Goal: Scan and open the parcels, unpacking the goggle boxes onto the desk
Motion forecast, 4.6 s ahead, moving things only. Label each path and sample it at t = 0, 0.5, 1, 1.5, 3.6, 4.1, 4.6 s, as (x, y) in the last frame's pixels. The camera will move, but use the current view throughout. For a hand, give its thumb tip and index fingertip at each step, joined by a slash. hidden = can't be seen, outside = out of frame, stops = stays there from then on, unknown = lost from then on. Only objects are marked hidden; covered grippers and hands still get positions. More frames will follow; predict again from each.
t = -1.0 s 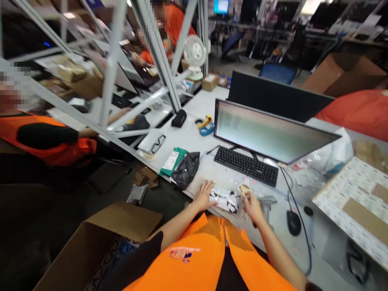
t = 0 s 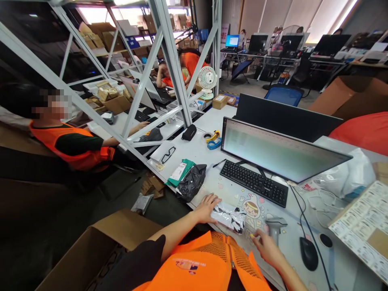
white plastic parcel bag: (229, 217) (232, 220) (227, 217) (226, 214) (218, 220) (222, 218) (221, 217)
yellow and black utility knife: (255, 237) (249, 213) hidden hidden (251, 228) stops
left hand: (217, 226)/(222, 201) (227, 222)/(227, 214) (226, 222)/(231, 217) (231, 223)/(230, 218) (210, 229)/(208, 229) (217, 220)/(223, 216) (219, 222)/(220, 223)
right hand: (252, 235)/(253, 239) (251, 214)/(250, 210) (234, 211)/(232, 206) (235, 207)/(233, 207) (234, 215)/(229, 213) (232, 215)/(230, 209) (229, 224)/(227, 208)

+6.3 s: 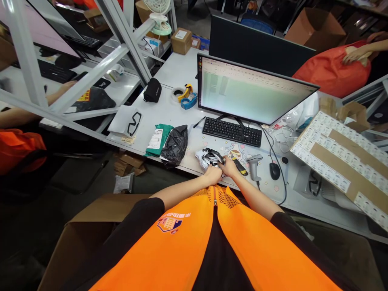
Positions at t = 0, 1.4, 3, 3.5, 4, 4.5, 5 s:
white plastic parcel bag: (210, 160) (206, 172) (204, 169) (238, 183) (269, 195) (327, 268) (314, 244)
clear goggle box: hidden hidden (205, 156) (204, 153) (188, 133) (218, 158) (219, 167)
left hand: (223, 180)/(220, 176) (205, 158)/(208, 155) (196, 167)/(199, 166) (203, 165)/(202, 145) (185, 131)/(183, 131) (215, 157)/(211, 151) (209, 165)/(208, 163)
right hand: (219, 164)/(222, 159) (216, 165)/(218, 162) (209, 164)/(212, 161) unknown

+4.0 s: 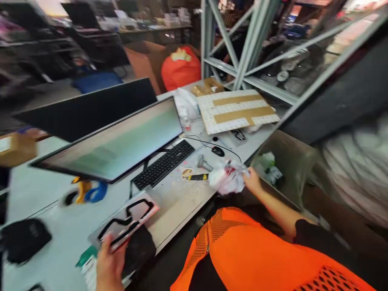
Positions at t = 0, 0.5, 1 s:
white plastic parcel bag: (227, 178) (286, 167) (271, 166)
clear goggle box: (124, 221) (175, 201) (183, 207)
left hand: (116, 227)/(117, 227) (170, 206)/(164, 204) (171, 220)/(171, 216)
right hand: (245, 169)/(247, 166) (281, 169)/(285, 170) (215, 164)/(214, 157)

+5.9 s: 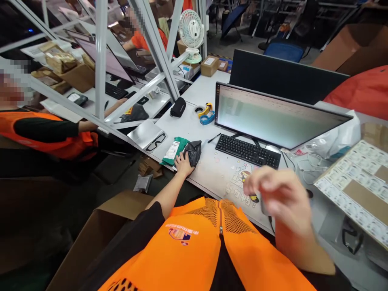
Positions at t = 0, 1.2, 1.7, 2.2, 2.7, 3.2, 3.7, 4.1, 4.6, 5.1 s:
black plastic parcel bag: (192, 154) (213, 171) (229, 182) (227, 182) (232, 182) (223, 175) (222, 170) (222, 169) (227, 176) (224, 178)
yellow and black utility knife: hidden (253, 190) (253, 190) (253, 190) (253, 190) (253, 190) (253, 190) (247, 183) (251, 177) (231, 185)
grey barcode scanner: hidden (274, 193) (251, 197) (256, 193) (274, 187) (275, 189) (275, 191) stops
left hand: (194, 166)/(186, 152) (205, 184)/(203, 166) (218, 194)/(220, 174) (217, 195)/(219, 173) (223, 197)/(229, 179) (215, 178)/(217, 171) (218, 185)/(215, 169) (212, 183)/(213, 168) (214, 178)/(215, 173) (211, 179)/(209, 177)
right hand: (272, 201)/(265, 185) (263, 195)/(266, 195) (250, 206)/(247, 201) (254, 203)/(253, 199) (266, 192)/(274, 188) (268, 172)/(271, 166) (256, 164)/(259, 159) (245, 190)/(246, 181) (246, 180)/(244, 174) (228, 187)/(226, 182)

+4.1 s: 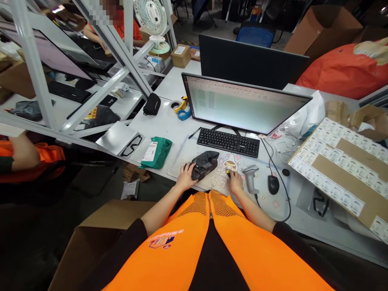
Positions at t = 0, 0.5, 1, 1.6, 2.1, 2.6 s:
black plastic parcel bag: (204, 164) (209, 170) (207, 172) (209, 177) (199, 183) (202, 181)
yellow and black utility knife: (229, 174) (229, 169) (210, 179) (214, 176) (249, 165) (238, 179)
left hand: (196, 180)/(195, 164) (197, 174)/(197, 169) (194, 176)/(192, 175) (200, 177)/(198, 174) (183, 179)/(184, 178) (192, 178)/(193, 178)
right hand: (229, 180)/(230, 171) (227, 171)/(225, 165) (210, 181)/(208, 176) (214, 179)/(213, 175) (247, 168)/(249, 164) (218, 176)/(216, 171)

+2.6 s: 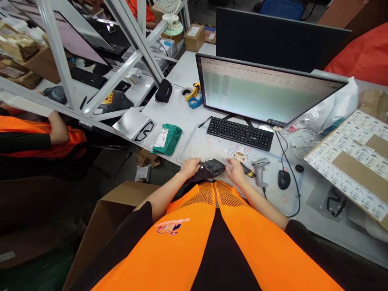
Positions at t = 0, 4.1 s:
black plastic parcel bag: (210, 169) (306, 290)
left hand: (200, 165)/(201, 166) (204, 145)/(206, 144)
right hand: (226, 165)/(224, 160) outside

